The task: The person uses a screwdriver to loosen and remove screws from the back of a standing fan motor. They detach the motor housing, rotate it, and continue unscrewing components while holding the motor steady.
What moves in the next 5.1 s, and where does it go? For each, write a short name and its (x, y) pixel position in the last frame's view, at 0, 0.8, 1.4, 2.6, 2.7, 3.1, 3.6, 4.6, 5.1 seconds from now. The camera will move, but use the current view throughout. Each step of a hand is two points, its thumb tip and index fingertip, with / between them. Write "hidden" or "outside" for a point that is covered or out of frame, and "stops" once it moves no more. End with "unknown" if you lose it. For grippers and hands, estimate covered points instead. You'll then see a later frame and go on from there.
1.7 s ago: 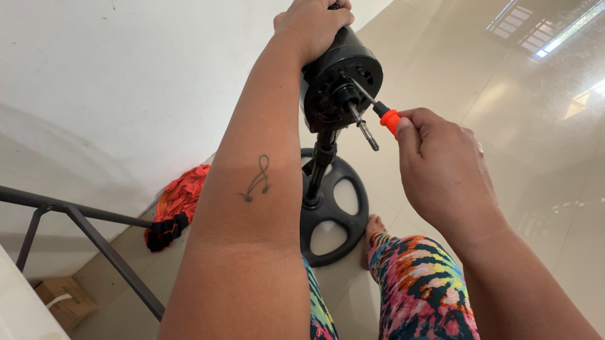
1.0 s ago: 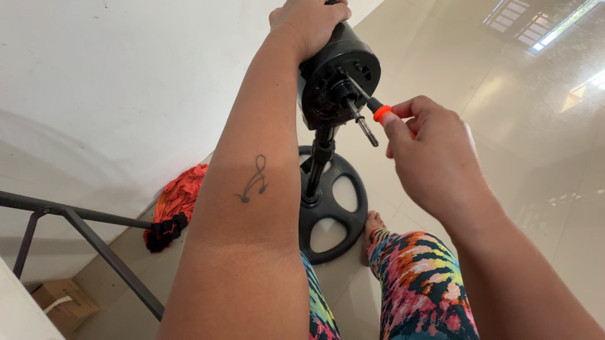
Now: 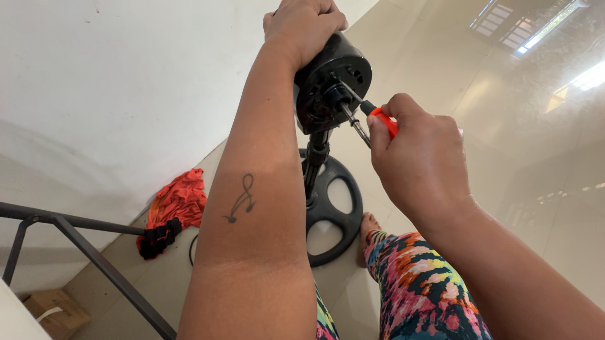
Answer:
orange-handled screwdriver: (379, 117) (388, 121) (399, 136) (364, 87) (361, 84) (420, 171) (367, 168) (363, 133) (369, 134)
black standing fan: (331, 95) (329, 98) (335, 97) (337, 95) (337, 93) (339, 93) (334, 84) (331, 81) (332, 78)
left hand: (342, 27)/(337, 32) (361, 61)/(337, 36) (366, 54)/(340, 35) (365, 49)/(339, 35) (365, 49)/(338, 34) (366, 49)/(337, 33) (359, 35)/(337, 22) (356, 29)/(331, 39) (343, 30)/(327, 44)
right hand: (375, 120)/(385, 118) (373, 95)/(363, 116) (360, 93)/(364, 111) (384, 101)/(382, 95) (384, 90)/(386, 93) (394, 184)/(392, 151) (360, 155)/(350, 145) (360, 142)/(357, 145) (374, 128)/(363, 135)

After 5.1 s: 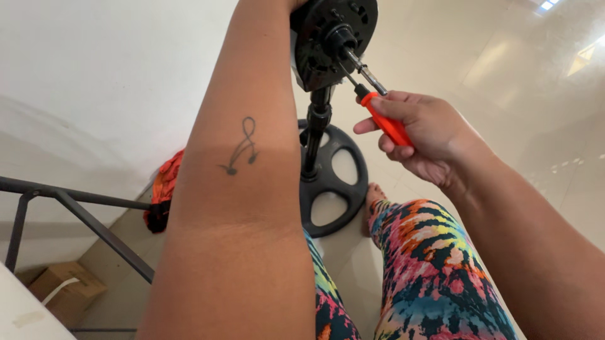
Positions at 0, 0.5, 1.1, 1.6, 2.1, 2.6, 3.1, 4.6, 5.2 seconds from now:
orange-handled screwdriver: (374, 106) (371, 116) (361, 100) (362, 95) (362, 99) (361, 101) (371, 109) (357, 104) (355, 111)
right hand: (380, 98)/(367, 108) (375, 103)/(361, 119) (359, 94)/(355, 116) (354, 97)/(355, 120) (352, 100)/(365, 125) (353, 107)/(371, 115) (383, 101)/(356, 112) (356, 105)/(353, 123) (363, 99)/(347, 125)

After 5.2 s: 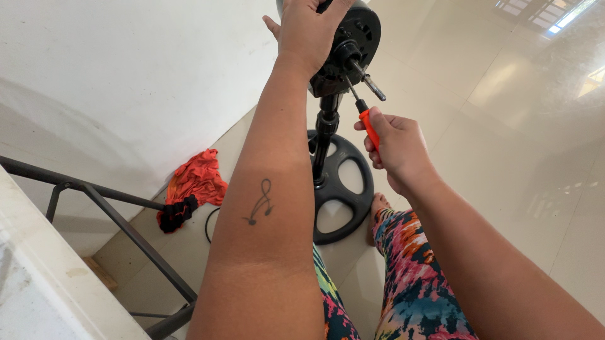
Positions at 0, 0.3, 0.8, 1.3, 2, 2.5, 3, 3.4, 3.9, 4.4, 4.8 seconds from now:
orange-handled screwdriver: (366, 118) (368, 117) (367, 118) (367, 118) (367, 116) (368, 112) (372, 110) (372, 108) (361, 105) (355, 98) (351, 103)
left hand: outside/(341, 5) outside/(339, 10) outside/(339, 14) outside/(339, 13) outside/(335, 21) (336, 0)/(338, 17) (336, 1)/(345, 11) (327, 7)/(351, 10) (326, 7)/(349, 13) (327, 0)/(346, 10) (333, 0)/(349, 9)
right hand: (375, 107)/(358, 131) (378, 106)/(358, 128) (377, 106)/(357, 129) (377, 107)/(358, 130) (377, 104)/(361, 126) (373, 101)/(366, 122) (364, 110)/(374, 121) (372, 111)/(378, 126) (360, 112)/(366, 114) (355, 103)/(362, 117) (353, 102)/(351, 121)

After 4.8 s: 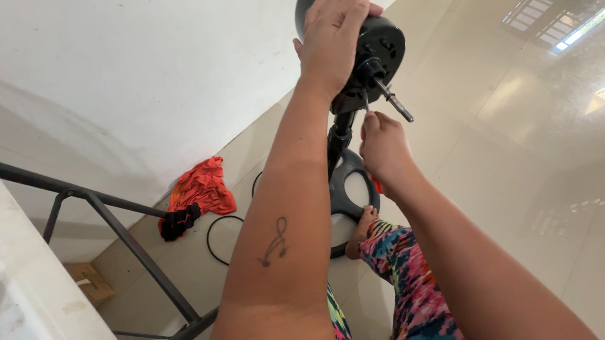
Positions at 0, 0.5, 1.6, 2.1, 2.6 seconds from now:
orange-handled screwdriver: (369, 113) (378, 142) (369, 99) (372, 98) (384, 144)
right hand: (371, 113)/(366, 131) (378, 115)/(353, 126) (368, 99)/(367, 131) (373, 101)/(372, 120) (372, 102)/(373, 115)

